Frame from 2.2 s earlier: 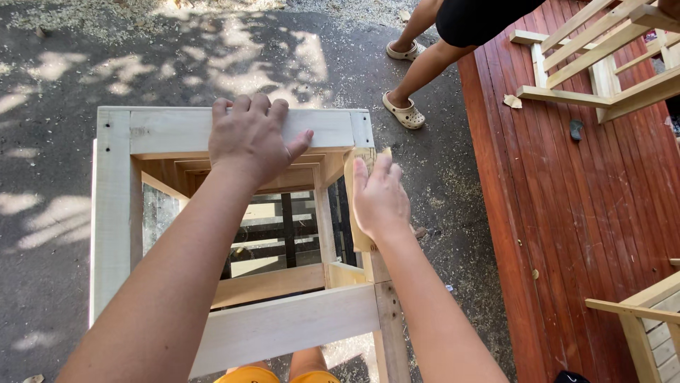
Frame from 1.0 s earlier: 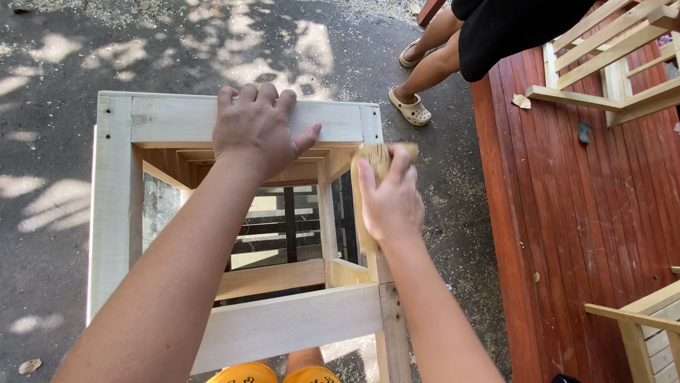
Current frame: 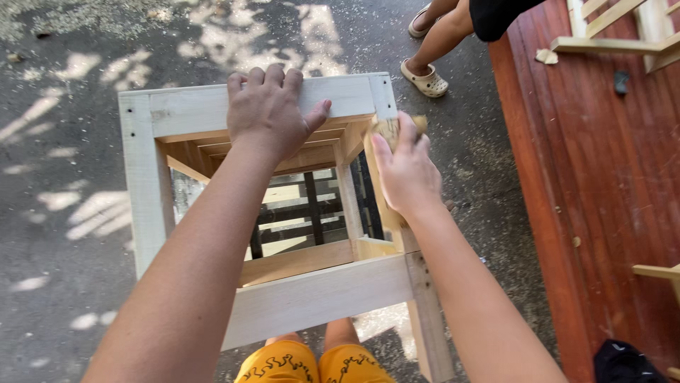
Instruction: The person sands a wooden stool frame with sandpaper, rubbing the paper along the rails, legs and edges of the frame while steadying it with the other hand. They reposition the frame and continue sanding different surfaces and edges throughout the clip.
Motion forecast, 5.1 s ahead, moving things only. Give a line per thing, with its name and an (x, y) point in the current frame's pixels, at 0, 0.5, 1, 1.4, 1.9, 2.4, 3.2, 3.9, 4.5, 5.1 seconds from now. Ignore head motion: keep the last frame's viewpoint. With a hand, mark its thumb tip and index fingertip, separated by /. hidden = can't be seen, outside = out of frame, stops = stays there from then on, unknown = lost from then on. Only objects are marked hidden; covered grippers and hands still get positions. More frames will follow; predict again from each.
folded tan sandpaper: (393, 154) (390, 179) (390, 183) (393, 142) (404, 137) (381, 90) (395, 149) (398, 176) (380, 145) (374, 119)
left hand: (326, 104)/(290, 82) (327, 107)/(287, 77) (318, 106)/(282, 75) (373, 128)/(407, 105) (328, 123)/(322, 79) (193, 159)/(165, 103) (225, 130)/(188, 85) unknown
right hand: (380, 138)/(406, 117) (377, 156)/(407, 132) (400, 157)/(403, 148) (415, 104)/(403, 96) (404, 161)/(390, 113) (334, 104)/(357, 63) (358, 182)/(370, 132) (369, 210)/(379, 164) (359, 176)/(374, 128) (350, 136)/(370, 90)

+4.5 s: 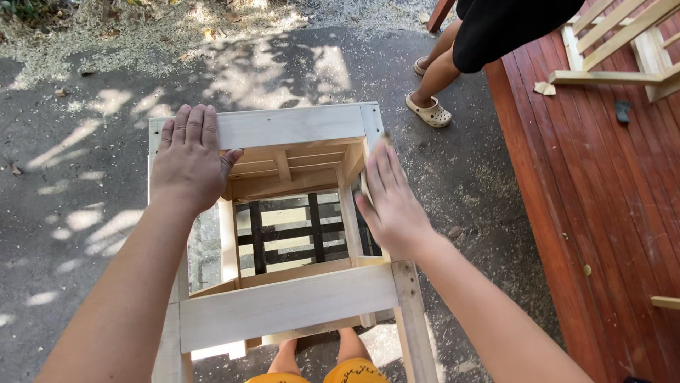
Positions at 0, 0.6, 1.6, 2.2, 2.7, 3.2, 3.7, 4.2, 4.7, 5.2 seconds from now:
pale wooden stool frame: (280, 221) (280, 223) (280, 231) (283, 228) (282, 226) (281, 223) (290, 215) (288, 211) (276, 200) (279, 206)
folded tan sandpaper: (378, 168) (374, 144) (373, 131) (383, 177) (397, 179) (390, 136) (397, 179) (392, 177) (381, 165) (386, 152)
left hand: (239, 148)/(207, 107) (240, 150)/(207, 108) (246, 158)/(213, 117) (247, 156)/(215, 115) (247, 151)/(213, 110) (248, 147)/(213, 104) (248, 137)/(217, 96) (214, 196)/(184, 157) (270, 235)/(236, 264) (218, 215)/(190, 182)
right hand: (358, 196)/(373, 152) (351, 159)/(370, 117) (352, 149)/(371, 109) (358, 204)/(380, 156) (357, 218)/(370, 170) (367, 175)/(375, 133) (370, 217)/(378, 176) (369, 214)/(372, 176) (349, 208)/(353, 170) (354, 185)/(359, 149)

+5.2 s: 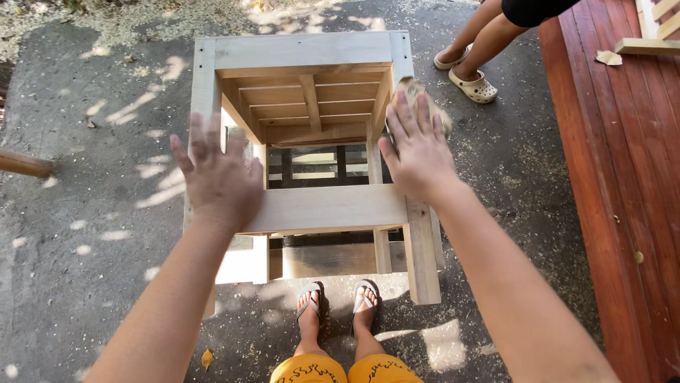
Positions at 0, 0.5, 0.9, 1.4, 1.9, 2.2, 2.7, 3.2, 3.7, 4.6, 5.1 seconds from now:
folded tan sandpaper: (419, 109) (425, 106) (409, 86) (417, 107) (419, 132) (414, 78) (416, 83) (419, 112) (427, 152) (418, 78) (419, 83)
left hand: (251, 159)/(229, 126) (226, 146)/(193, 108) (228, 138)/(193, 100) (227, 138)/(195, 100) (225, 133)/(193, 94) (226, 132)/(192, 93) (224, 130)/(192, 90) (226, 131)/(193, 89) stops
right hand: (383, 142)/(392, 106) (386, 139)/(396, 103) (387, 114)/(396, 79) (400, 137)/(404, 104) (405, 171)/(405, 137) (392, 106)/(398, 71) (394, 108)/(395, 77) (407, 143)/(402, 112) (418, 183)/(411, 150) (398, 115)/(398, 91) (400, 118)/(398, 100)

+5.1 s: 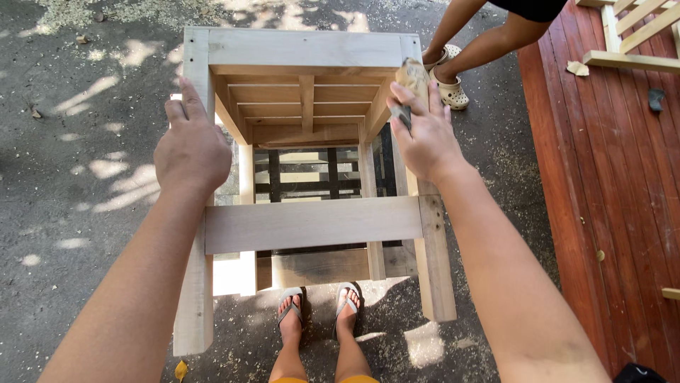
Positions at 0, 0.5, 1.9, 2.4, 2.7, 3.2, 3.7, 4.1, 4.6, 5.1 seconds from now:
folded tan sandpaper: (411, 87) (412, 97) (419, 150) (421, 146) (415, 91) (414, 89) (416, 103) (416, 159) (406, 115) (397, 62)
left hand: (209, 128)/(174, 82) (209, 125)/(173, 79) (210, 121)/(174, 74) (216, 118)/(180, 75) (216, 114)/(181, 72) (212, 112)/(177, 70) (212, 115)/(176, 72) (214, 116)/(174, 71) (209, 113)/(170, 69) (200, 115)/(159, 72)
right hand: (392, 122)/(389, 103) (394, 132)/(389, 112) (403, 190)/(398, 165) (408, 184)/(400, 157) (400, 127)/(393, 105) (398, 124)/(390, 106) (403, 131)/(404, 95) (407, 193)/(420, 146) (391, 139)/(406, 94) (383, 71)/(406, 39)

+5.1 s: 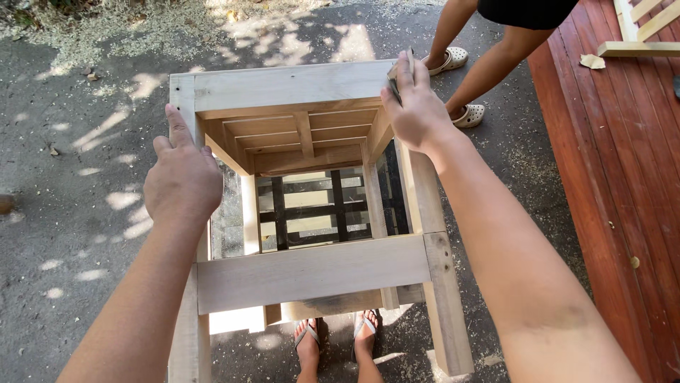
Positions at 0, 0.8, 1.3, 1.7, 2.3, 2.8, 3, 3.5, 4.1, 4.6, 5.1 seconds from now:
folded tan sandpaper: (398, 77) (400, 88) (400, 107) (413, 182) (401, 117) (394, 75) (401, 115) (402, 95) (407, 172) (402, 127) (407, 75)
right hand: (384, 88)/(406, 52) (385, 99)/(406, 60) (390, 116)/(409, 76) (398, 197)/(415, 150) (384, 126)/(408, 84) (380, 80)/(402, 46) (384, 123)/(412, 80) (388, 101)/(409, 67) (393, 189)/(414, 140) (380, 145)/(401, 100) (384, 90)/(419, 54)

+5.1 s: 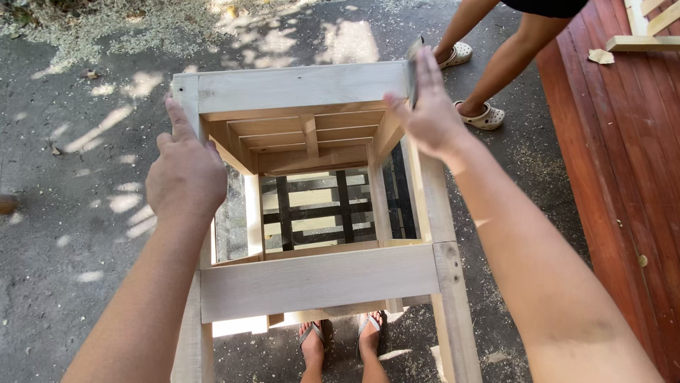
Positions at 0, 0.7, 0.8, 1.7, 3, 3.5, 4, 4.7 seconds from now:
pale wooden stool frame: (310, 200) (314, 201) (313, 200) (311, 193) (304, 179) (292, 169) (300, 173) (297, 174)
folded tan sandpaper: (413, 72) (412, 100) (408, 61) (409, 93) (420, 145) (406, 158) (406, 204) (409, 157)
left hand: (207, 145)/(160, 103) (211, 142)/(163, 102) (210, 137)/(161, 95) (206, 137)/(158, 95) (343, 197)/(323, 202) (318, 175)/(304, 186) (329, 181)/(317, 192) (324, 178)/(310, 193)
right hand: (391, 88)/(425, 50) (398, 118)/(419, 74) (394, 75)/(413, 36) (389, 111)/(411, 70) (384, 166)/(404, 126) (372, 182)/(394, 142) (385, 231)/(405, 184) (378, 180)/(400, 139)

